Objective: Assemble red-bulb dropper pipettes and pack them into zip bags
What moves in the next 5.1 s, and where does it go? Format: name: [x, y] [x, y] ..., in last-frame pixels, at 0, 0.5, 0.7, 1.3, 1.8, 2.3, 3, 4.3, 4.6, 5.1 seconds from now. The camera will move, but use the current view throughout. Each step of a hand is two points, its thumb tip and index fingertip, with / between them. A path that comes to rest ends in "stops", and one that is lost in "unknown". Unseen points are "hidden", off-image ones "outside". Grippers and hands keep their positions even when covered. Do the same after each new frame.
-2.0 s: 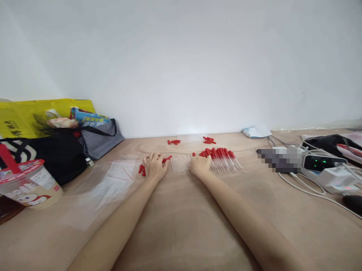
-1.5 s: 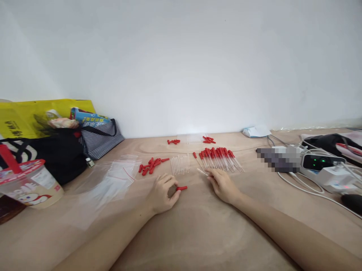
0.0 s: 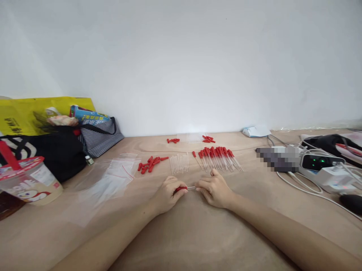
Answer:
red rubber bulb: [182, 188] [181, 191] [181, 186] [184, 175] [199, 153] hidden hidden hidden hidden hidden
clear glass pipette tube: [194, 188] [193, 190] [193, 185] [196, 178] hidden hidden hidden hidden hidden hidden
left hand: [186, 189]/[187, 192] [187, 191]/[188, 194] [186, 187]/[187, 189] [183, 189]/[185, 173] [182, 187]/[184, 184] [163, 161]/[163, 159] [166, 158]/[166, 156] [180, 181]/[182, 181] [180, 180]/[184, 179] [183, 180]/[186, 181]
right hand: [198, 188]/[198, 191] [194, 189]/[194, 193] [194, 187]/[193, 188] [201, 181]/[200, 182] [203, 161]/[202, 160] [197, 162]/[199, 163] [189, 162]/[192, 165] [197, 182]/[200, 181] [199, 177]/[200, 180] [196, 180]/[198, 183]

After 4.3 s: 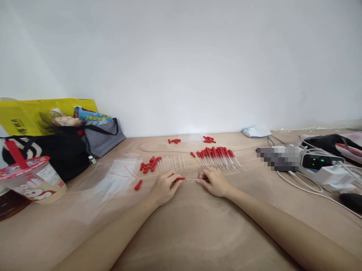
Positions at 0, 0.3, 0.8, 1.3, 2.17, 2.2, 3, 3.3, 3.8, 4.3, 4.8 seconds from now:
red rubber bulb: [180, 179] [181, 176] [183, 177] [184, 184] [186, 187] [186, 187] hidden hidden hidden hidden hidden
pile of red rubber bulbs: [150, 164] [150, 164] [150, 164] [150, 164] [150, 164] [150, 164] [150, 164] [150, 164] [154, 164] [158, 161] [180, 160]
bunch of clear glass pipette tubes: [171, 163] [171, 163] [171, 163] [171, 163] [171, 163] [171, 163] [171, 163] [171, 163] [171, 163] [170, 157] [190, 156]
left hand: [181, 180]/[184, 180] [182, 179]/[185, 178] [185, 179]/[188, 181] [188, 185]/[189, 188] [189, 188]/[190, 192] [189, 188]/[190, 192] [174, 175]/[173, 168] [172, 173]/[170, 167] [153, 158]/[154, 156] [162, 159]/[165, 158] [183, 160]/[185, 157]
right hand: [198, 181]/[201, 180] [200, 176]/[201, 179] [198, 179]/[199, 182] [199, 183]/[202, 186] [197, 186]/[199, 189] [197, 186]/[199, 189] [210, 162]/[209, 161] [208, 160]/[209, 160] [178, 171]/[180, 167] [164, 169]/[164, 160] [185, 169]/[184, 162]

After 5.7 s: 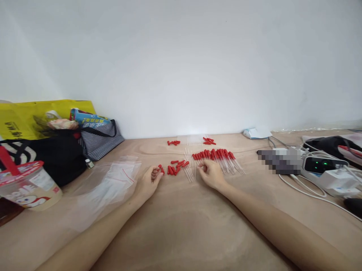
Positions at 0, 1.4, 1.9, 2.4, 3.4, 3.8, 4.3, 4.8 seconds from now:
clear glass pipette tube: hidden hidden hidden hidden [191, 167] [202, 168] [200, 174] [195, 179]
left hand: [161, 174]/[159, 172] [189, 149]/[189, 155] [183, 158]/[180, 160] unknown
right hand: [199, 169]/[200, 170] [187, 177]/[199, 179] [192, 173]/[199, 178] [193, 173]/[199, 178] [194, 174]/[191, 168] [207, 173]/[202, 173] [205, 179]/[202, 178] [201, 183]/[198, 182]

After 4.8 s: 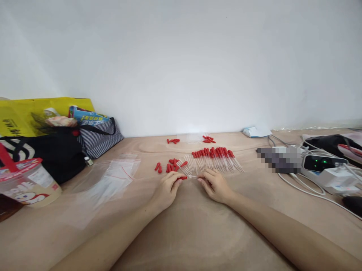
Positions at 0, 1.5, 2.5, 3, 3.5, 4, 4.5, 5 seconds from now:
red rubber bulb: [182, 178] [183, 187] [180, 186] [201, 153] hidden hidden hidden hidden
clear glass pipette tube: [194, 177] [193, 186] [192, 185] [206, 162] hidden hidden hidden hidden
left hand: [181, 180]/[186, 179] [187, 189]/[188, 192] [186, 186]/[187, 190] [180, 181]/[180, 170] [181, 182]/[182, 181] [186, 166]/[185, 164] [186, 162]/[184, 163] [179, 171]/[184, 165]
right hand: [200, 181]/[197, 180] [198, 185]/[198, 189] [194, 187]/[193, 187] [209, 167]/[206, 165] [213, 158]/[212, 158] [205, 162]/[206, 164] [196, 168]/[200, 173] [200, 168]/[201, 171]

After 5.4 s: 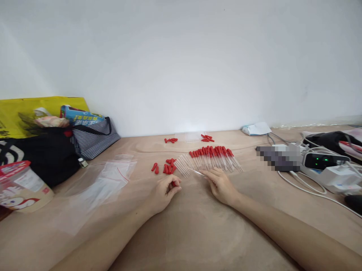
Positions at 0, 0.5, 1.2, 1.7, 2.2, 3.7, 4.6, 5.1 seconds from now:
red rubber bulb: [174, 183] [175, 183] [179, 181] [179, 185] [180, 189] hidden hidden hidden
clear glass pipette tube: [199, 173] [196, 172] [190, 179] [191, 183] [192, 187] hidden hidden hidden
left hand: [179, 187]/[178, 188] [177, 185]/[178, 177] [181, 181]/[183, 186] [182, 185]/[184, 189] [185, 190]/[186, 192] [171, 178]/[171, 173] [169, 173]/[168, 171] [163, 167]/[163, 167]
right hand: [207, 179]/[199, 174] [204, 179]/[201, 179] [198, 183]/[192, 183] [199, 185]/[194, 185] [196, 189]/[192, 190] [201, 160]/[200, 156] [191, 163]/[194, 163] [201, 168]/[201, 170]

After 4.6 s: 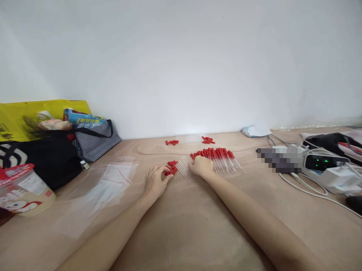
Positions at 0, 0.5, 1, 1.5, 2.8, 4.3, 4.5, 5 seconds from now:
red rubber bulb: hidden hidden [178, 178] [182, 180] [183, 193] [201, 150] hidden hidden
clear glass pipette tube: hidden [199, 167] [199, 174] [193, 181] [194, 191] hidden hidden hidden
left hand: [171, 175]/[170, 173] [165, 168]/[166, 169] [178, 179]/[181, 174] [182, 181]/[185, 184] [188, 194]/[190, 198] [175, 175]/[173, 174] [174, 173]/[174, 174] [176, 172]/[176, 172]
right hand: [192, 164]/[195, 164] [203, 169]/[203, 171] [208, 178]/[204, 178] [200, 184]/[198, 186] [197, 191]/[196, 197] [200, 157]/[202, 157] [192, 161]/[194, 162] [193, 164]/[194, 164]

